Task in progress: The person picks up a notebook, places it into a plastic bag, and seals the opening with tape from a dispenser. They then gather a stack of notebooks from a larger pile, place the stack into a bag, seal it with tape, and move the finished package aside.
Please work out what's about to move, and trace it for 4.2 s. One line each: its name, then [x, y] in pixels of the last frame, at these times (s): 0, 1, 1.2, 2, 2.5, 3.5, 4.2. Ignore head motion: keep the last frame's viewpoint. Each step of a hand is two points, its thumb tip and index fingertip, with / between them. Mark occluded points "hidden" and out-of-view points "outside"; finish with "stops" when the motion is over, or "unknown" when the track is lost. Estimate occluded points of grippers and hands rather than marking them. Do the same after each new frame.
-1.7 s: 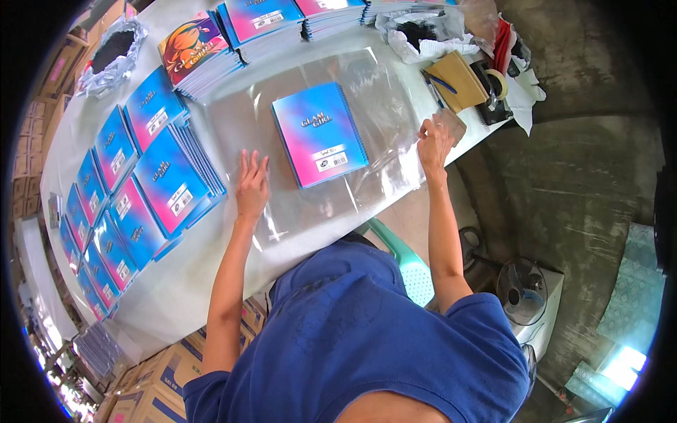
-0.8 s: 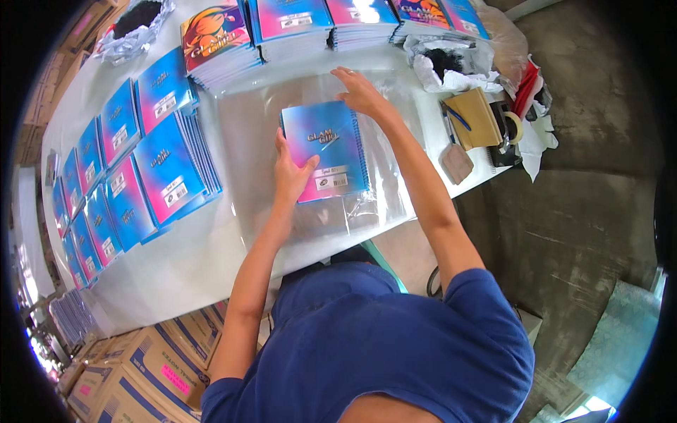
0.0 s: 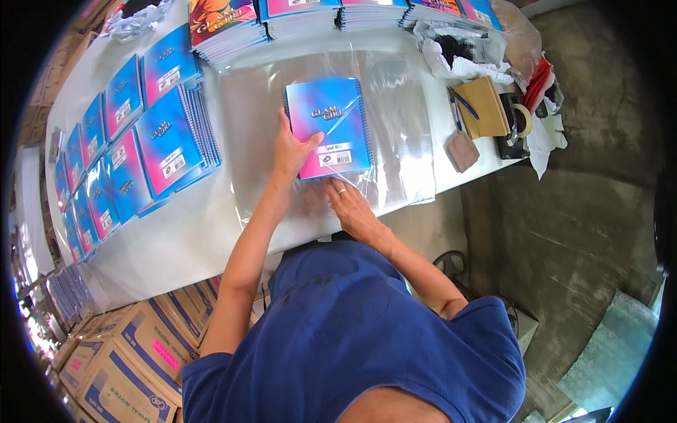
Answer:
left hand: [321, 135]/[285, 106] [318, 135]/[283, 112] [275, 165]/[241, 147] [318, 192]/[321, 157] [280, 115]/[274, 74] [322, 116]/[336, 114] [318, 108]/[369, 78]
right hand: [338, 205]/[327, 182] [341, 150]/[330, 135] [341, 154]/[332, 135] [317, 141]/[323, 142] [325, 138]/[329, 142] [356, 148]/[331, 133] [408, 147]/[402, 132]

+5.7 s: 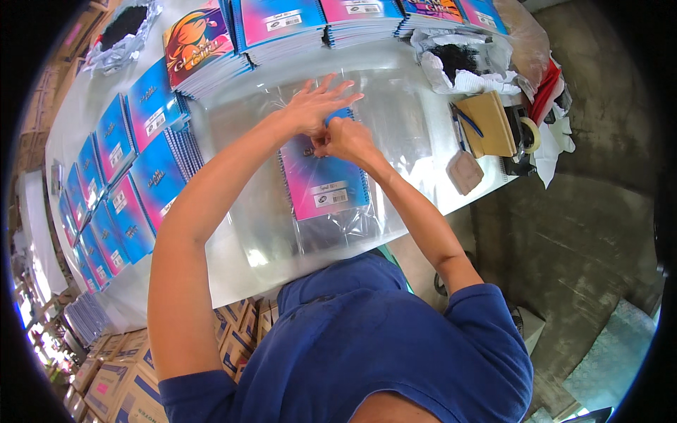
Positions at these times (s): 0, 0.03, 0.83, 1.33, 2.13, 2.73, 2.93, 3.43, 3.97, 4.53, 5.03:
stack of spiral notebooks: [324, 169] [323, 170] [324, 165] [326, 177] [322, 168] [322, 168] [327, 163] [319, 189] [319, 193] [313, 191] [311, 191]
clear plastic wrapper: [326, 174] [325, 175] [326, 167] [327, 173] [327, 167] [322, 168] [328, 165] [324, 199] [323, 195] [319, 189] [315, 184]
left hand: [311, 146]/[361, 96] [312, 146]/[362, 96] [277, 128]/[264, 121] [301, 157]/[281, 125] [302, 241]/[292, 222] [271, 193]/[263, 177] [297, 154]/[287, 148] [307, 216]/[271, 149] [284, 218]/[267, 182] [301, 203]/[302, 174] [297, 183]/[299, 162]
right hand: [319, 155]/[327, 147] [320, 155]/[329, 147] [337, 146]/[354, 120] [344, 166]/[350, 132] [334, 235]/[324, 216] [366, 156]/[360, 156] [349, 136]/[360, 130] [349, 206]/[369, 153] [361, 214]/[365, 177] [348, 201]/[347, 185] [346, 176]/[351, 165]

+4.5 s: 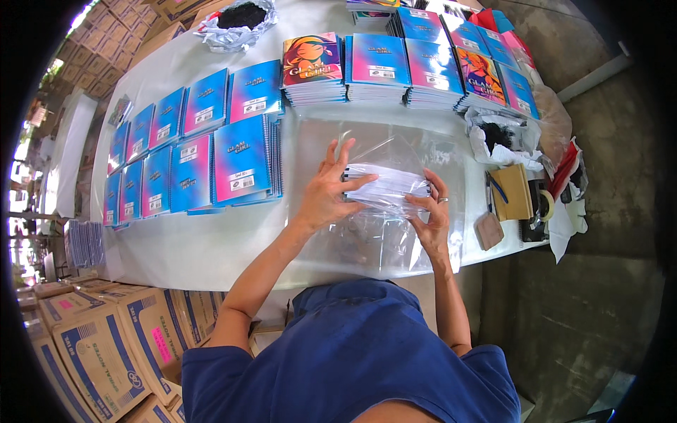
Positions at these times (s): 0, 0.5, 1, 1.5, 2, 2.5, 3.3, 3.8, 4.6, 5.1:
clear plastic wrapper: [383, 198] [381, 192] [386, 187] [383, 198] [387, 201] [386, 201] [378, 204] [381, 201] [385, 203] [365, 193]
left hand: [363, 208]/[376, 180] [369, 187]/[375, 172] [376, 173]/[382, 154] [353, 204]/[387, 178] [352, 206]/[391, 192] [370, 206]/[393, 167] [340, 202]/[371, 161] [359, 201]/[384, 156] [346, 137]/[332, 93] [278, 230]/[248, 181]
right hand: [401, 215]/[406, 200] [406, 194]/[412, 186] [406, 189]/[407, 178] [411, 190]/[397, 178] [381, 213]/[372, 221] [377, 214]/[371, 214] [545, 237]/[541, 235] [452, 239]/[446, 240] [324, 220]/[318, 208] [387, 198]/[365, 155]

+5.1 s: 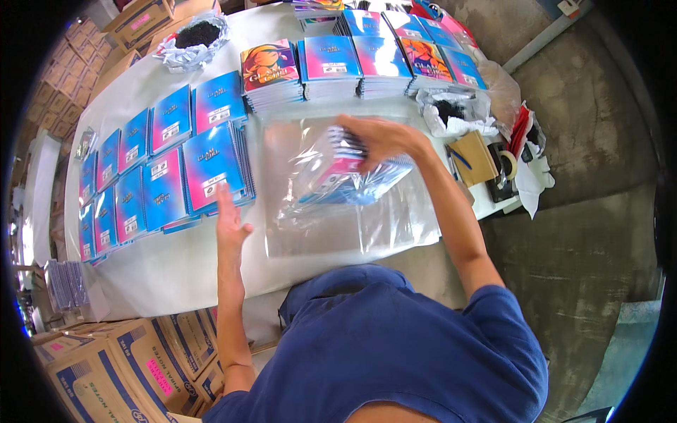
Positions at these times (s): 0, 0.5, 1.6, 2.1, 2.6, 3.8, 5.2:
stack of spiral notebooks: [352, 169] [341, 190] [335, 183] [339, 183] [339, 186] [335, 176] [336, 184]
clear plastic wrapper: [338, 174] [341, 194] [333, 186] [337, 186] [345, 188] [335, 174] [339, 177]
left hand: [260, 221]/[225, 181] [281, 171]/[287, 122] [306, 211]/[305, 175] [310, 207]/[311, 179] [307, 209]/[307, 180] [313, 186]/[317, 169] [316, 188]/[334, 166]
right hand: [360, 176]/[334, 138] [383, 183]/[375, 156] [355, 173]/[345, 152] [338, 163]/[341, 138] [398, 169]/[392, 142] [357, 184]/[358, 174] [361, 173]/[348, 165]

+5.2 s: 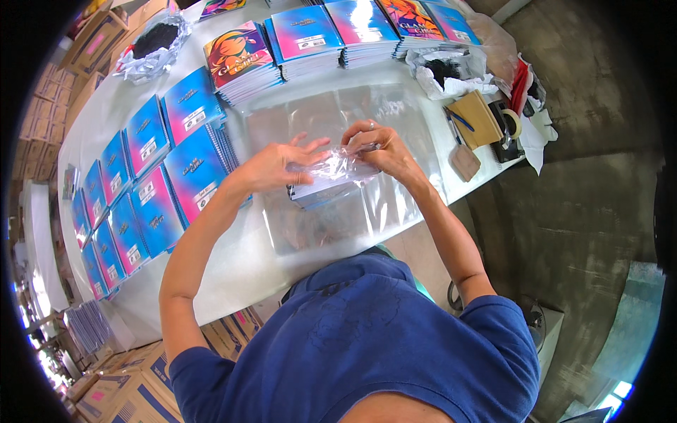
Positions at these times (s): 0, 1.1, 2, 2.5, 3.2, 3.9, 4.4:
stack of spiral notebooks: [332, 176] [344, 171] [343, 177] [339, 179] [341, 172] [340, 224] [176, 263]
clear plastic wrapper: [334, 168] [345, 175] [343, 177] [339, 179] [340, 171] [340, 224] [176, 263]
left hand: [311, 186]/[327, 157] [333, 189]/[341, 141] [303, 201]/[321, 145] [300, 200]/[319, 145] [335, 195]/[336, 139] [294, 255]/[295, 230] [169, 415]/outside
right hand: [357, 160]/[342, 154] [341, 192]/[333, 197] [516, 145]/[511, 147] [513, 164]/[516, 167] [336, 189]/[339, 202] [369, 212]/[355, 209] [184, 251]/[183, 249]

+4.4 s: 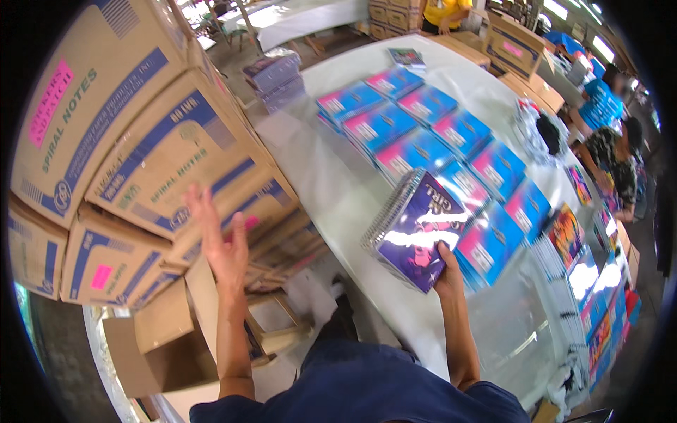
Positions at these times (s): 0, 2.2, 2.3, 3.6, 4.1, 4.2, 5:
blue and pink notebook: hidden [350, 231] [336, 261] stops
blue and pink notebook: hidden [372, 114] [372, 114] [333, 220] [334, 209] stops
blue and pink notebook: hidden [406, 145] [406, 145] [367, 217] [370, 223] stops
left hand: [241, 214]/[214, 188] [360, 167]/[370, 150] [373, 158]/[381, 141] [321, 209]/[339, 203] [408, 185]/[409, 195] [413, 190]/[411, 194] [424, 197]/[415, 207]
right hand: [441, 243]/[432, 236] [344, 235]/[349, 231] [354, 222]/[357, 223] [391, 239]/[401, 231] [480, 233]/[487, 228] [499, 252]/[519, 258] [491, 250]/[512, 255]

